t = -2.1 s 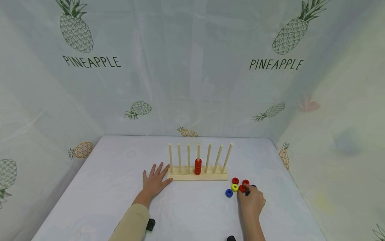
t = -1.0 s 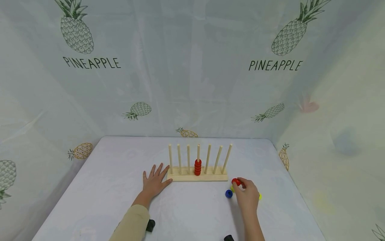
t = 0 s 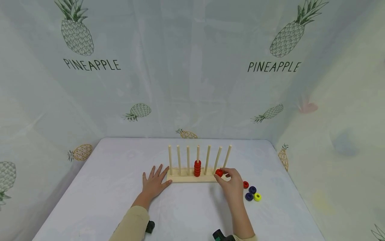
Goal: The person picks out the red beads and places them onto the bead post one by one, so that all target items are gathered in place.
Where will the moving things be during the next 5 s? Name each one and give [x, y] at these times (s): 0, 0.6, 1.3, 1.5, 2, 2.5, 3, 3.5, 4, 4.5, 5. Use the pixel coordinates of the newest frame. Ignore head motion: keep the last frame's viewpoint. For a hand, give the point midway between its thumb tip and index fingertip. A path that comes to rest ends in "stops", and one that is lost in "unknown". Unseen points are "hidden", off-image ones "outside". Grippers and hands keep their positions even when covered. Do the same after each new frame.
red bead: [219, 173] [212, 166] [207, 155] [206, 152] [202, 147] [200, 145] stops
right hand: [219, 174] [211, 168] [206, 156] [204, 154] [201, 149] [199, 147] stops

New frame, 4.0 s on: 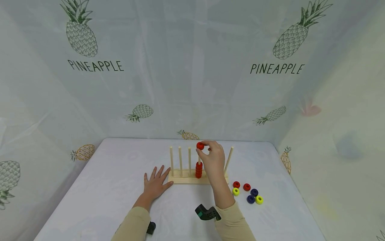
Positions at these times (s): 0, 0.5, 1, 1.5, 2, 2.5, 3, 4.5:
red bead: [200, 145] [200, 146] [200, 147] [200, 147] [199, 161] stops
right hand: [200, 147] [200, 148] [200, 149] [200, 149] [201, 150] [211, 156] [219, 162] [236, 181]

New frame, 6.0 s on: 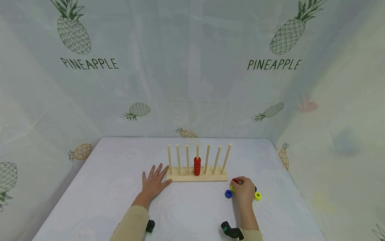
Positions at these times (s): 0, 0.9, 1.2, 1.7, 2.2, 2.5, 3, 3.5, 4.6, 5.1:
red bead: [235, 181] [234, 181] [234, 181] [233, 179] [230, 177] [227, 176] [221, 173] [215, 167] [206, 151] [201, 146]
right hand: [237, 183] [236, 184] [236, 184] [236, 182] [232, 179] [229, 177] [222, 175] [215, 169] [206, 152] [202, 148]

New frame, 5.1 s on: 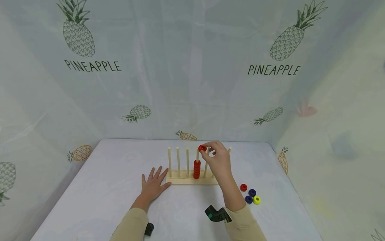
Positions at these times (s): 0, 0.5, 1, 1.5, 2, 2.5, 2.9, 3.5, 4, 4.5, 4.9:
red bead: [202, 149] [201, 147] [200, 147] [199, 147] [198, 148] [197, 159] stops
right hand: [203, 151] [201, 149] [200, 148] [199, 148] [198, 149] [199, 150] [201, 150] [212, 156] [219, 162] [227, 166] [234, 169]

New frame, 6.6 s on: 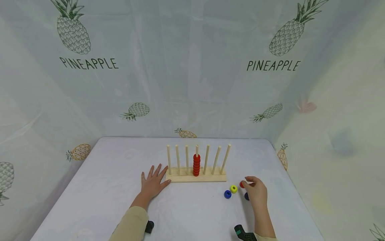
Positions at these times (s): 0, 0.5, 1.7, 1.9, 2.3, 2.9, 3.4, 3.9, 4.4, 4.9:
red bead: [243, 184] [243, 184] [243, 184] [243, 184] [243, 184] [243, 181] [234, 177] [226, 172] [217, 168] [211, 163]
right hand: [247, 183] [247, 185] [245, 188] [245, 188] [245, 188] [244, 184] [235, 179] [226, 174] [216, 170] [210, 165]

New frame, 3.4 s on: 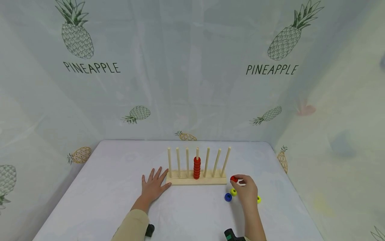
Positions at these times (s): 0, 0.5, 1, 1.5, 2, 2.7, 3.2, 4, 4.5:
red bead: [234, 179] [226, 174] [217, 170] [211, 164] [208, 157] [204, 149] [201, 146] stops
right hand: [235, 182] [227, 176] [217, 172] [210, 167] [207, 159] [203, 151] [199, 149] stops

